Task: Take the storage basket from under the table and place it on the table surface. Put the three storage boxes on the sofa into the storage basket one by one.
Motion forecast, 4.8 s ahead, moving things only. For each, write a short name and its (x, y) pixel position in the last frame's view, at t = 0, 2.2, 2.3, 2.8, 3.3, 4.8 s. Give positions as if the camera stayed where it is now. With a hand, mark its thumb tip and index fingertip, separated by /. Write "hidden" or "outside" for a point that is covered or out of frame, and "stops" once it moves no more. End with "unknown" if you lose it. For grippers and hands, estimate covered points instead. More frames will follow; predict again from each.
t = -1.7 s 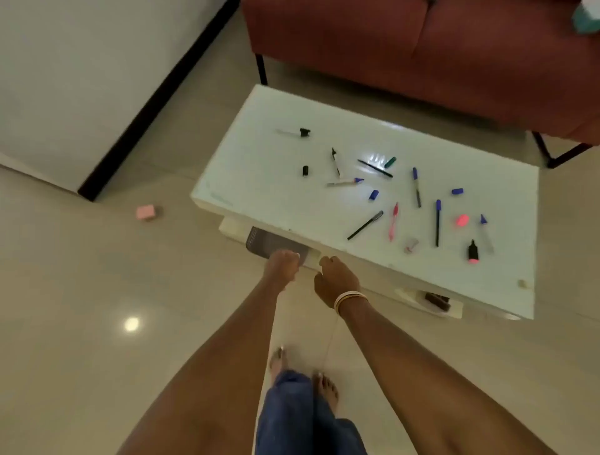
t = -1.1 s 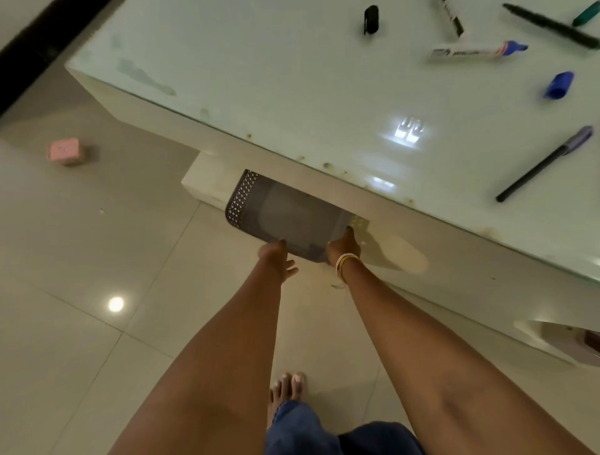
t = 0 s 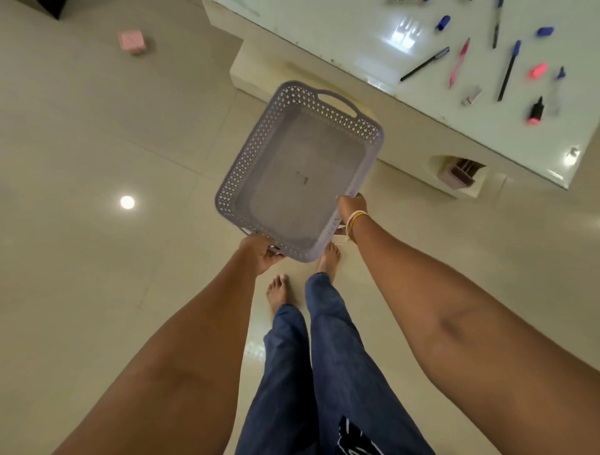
grey perforated storage basket: (300, 171) outside outside outside stops
left hand: (278, 241)/(278, 232) outside outside outside outside outside
right hand: (339, 203)/(341, 199) outside outside outside outside outside

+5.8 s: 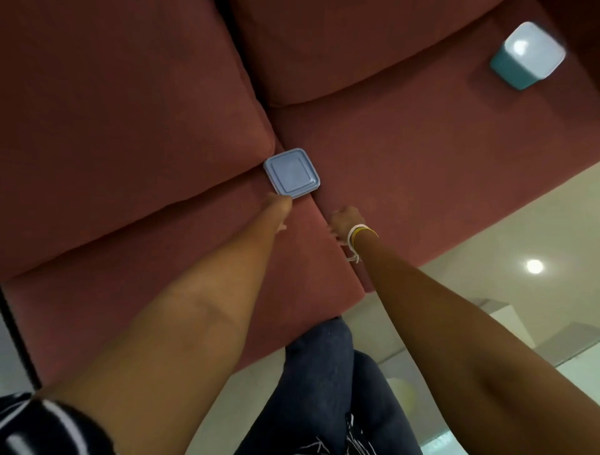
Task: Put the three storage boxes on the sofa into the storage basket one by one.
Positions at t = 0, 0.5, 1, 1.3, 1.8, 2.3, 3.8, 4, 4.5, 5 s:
blue square lidded box: (292, 174) (325, 214) (334, 371) outside outside outside outside stops
left hand: (289, 196)/(278, 197) (310, 225)/(305, 214) (311, 380)/(311, 355) outside/(298, 439) outside outside (410, 391)/(407, 359) (418, 315)/(408, 289) (457, 193)/(433, 180) (484, 145)/(466, 121)
right hand: (330, 217)/(328, 223) (340, 226)/(341, 233) (342, 397)/(343, 387) outside outside outside (410, 429)/(409, 418) (437, 347)/(432, 340) (496, 213)/(485, 219) (539, 76)/(522, 102)

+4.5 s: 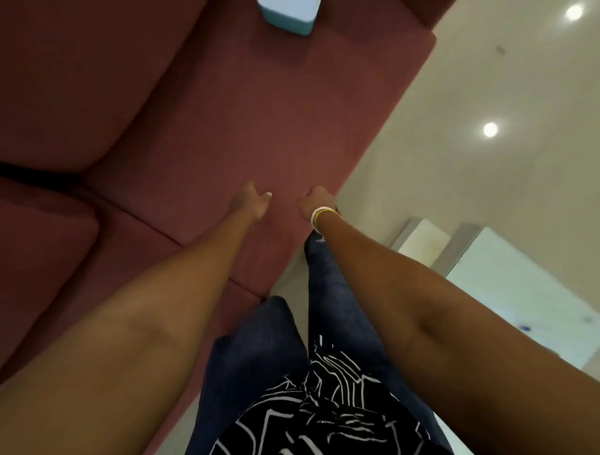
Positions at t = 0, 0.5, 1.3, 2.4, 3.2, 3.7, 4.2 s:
teal box with white lid: (289, 13) (289, 13) (314, 92) (372, 430) outside outside outside
left hand: (269, 191)/(251, 182) (291, 117)/(267, 97) (304, 61)/(295, 81) (390, 441)/(391, 424) outside outside outside
right hand: (306, 198)/(305, 203) (299, 26)/(308, 52) (335, 99)/(333, 103) outside outside outside outside

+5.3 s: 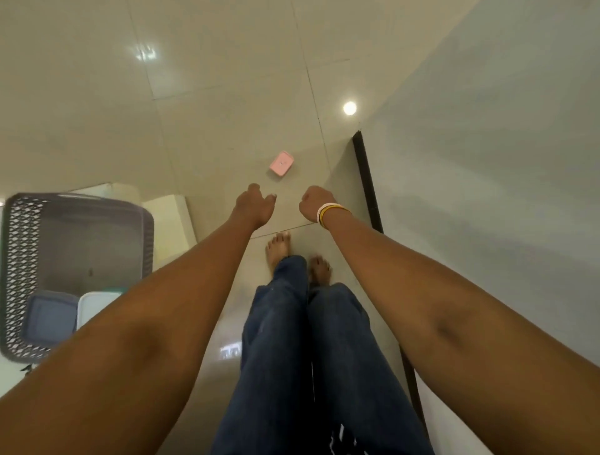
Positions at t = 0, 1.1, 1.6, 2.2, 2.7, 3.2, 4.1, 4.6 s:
small pink lidded box: (281, 164) (274, 142) (204, 160) (113, 252) (129, 269) (138, 266) stops
left hand: (274, 192)/(256, 184) (259, 137)/(260, 135) (169, 171)/(174, 164) (77, 305)/(64, 294) (110, 316)/(89, 298) (40, 234)/(26, 231) outside outside
right hand: (304, 203)/(305, 200) (286, 141)/(284, 135) (215, 156)/(208, 147) (112, 250)/(106, 244) (104, 264)/(115, 252) (42, 191)/(54, 190) outside outside

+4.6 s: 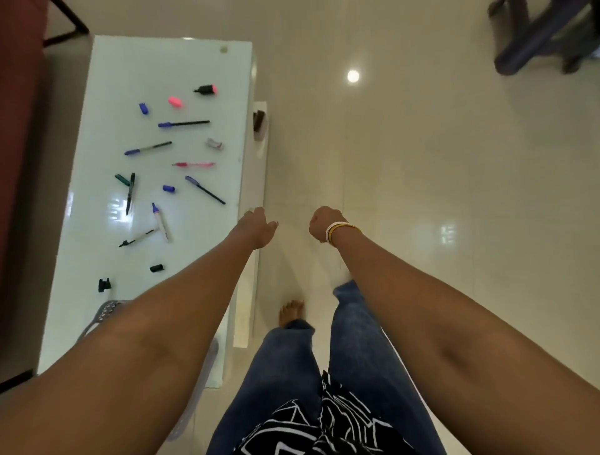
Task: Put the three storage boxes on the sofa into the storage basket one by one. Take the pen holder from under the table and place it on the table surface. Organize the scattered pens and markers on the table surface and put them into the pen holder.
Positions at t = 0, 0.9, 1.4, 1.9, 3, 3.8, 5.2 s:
brown compartment pen holder: (259, 121) (259, 121) (259, 121) (266, 121) (211, 119) (181, 242) (168, 246)
white marker with blue tip: (161, 221) (161, 221) (161, 221) (161, 221) (161, 221) (161, 221) (155, 210)
left hand: (276, 218)/(261, 209) (264, 89)/(249, 92) (260, 118)/(242, 109) (262, 125)/(244, 106) (204, 137)/(214, 150) (191, 245)/(195, 262) (158, 214)/(145, 218)
right hand: (318, 224)/(315, 228) (301, 107)/(298, 113) (267, 123)/(268, 129) (280, 130)/(279, 133) (226, 113)/(234, 111) (196, 230)/(198, 230) (165, 195)/(158, 189)

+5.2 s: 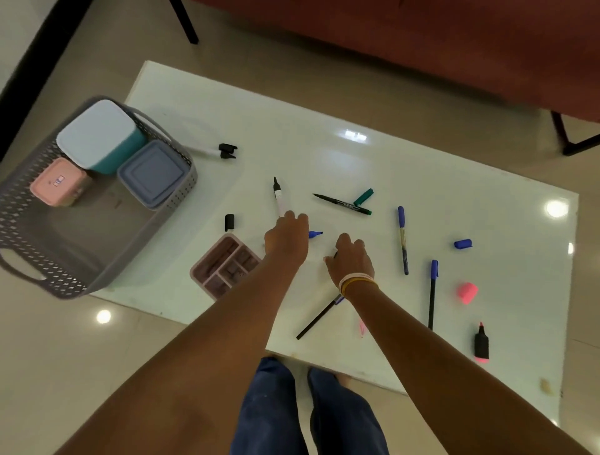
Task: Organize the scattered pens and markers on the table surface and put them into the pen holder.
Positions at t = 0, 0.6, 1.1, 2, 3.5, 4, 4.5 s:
white marker with blue tip: (310, 235) (327, 220) (302, 222) (259, 232) (226, 243) stops
blue marker cap: hidden (361, 201) (331, 196) (270, 218) (220, 233) stops
white marker with black tip: (279, 197) (279, 197) (279, 197) (279, 197) (276, 189) (251, 182) (239, 184)
black marker cap: (229, 222) (229, 222) (229, 222) (229, 222) (229, 222) (217, 198) (203, 171)
left hand: (303, 241)/(302, 221) (329, 215)/(323, 212) (304, 218)/(302, 211) (251, 228)/(260, 239) (206, 216)/(212, 216) (217, 188)/(216, 190) (205, 164)/(201, 165)
right hand: (328, 254)/(341, 243) (360, 204)/(360, 193) (334, 204)/(330, 190) (269, 218)/(269, 208) (265, 204)/(286, 200) (252, 188)/(253, 191) (238, 185)/(239, 188)

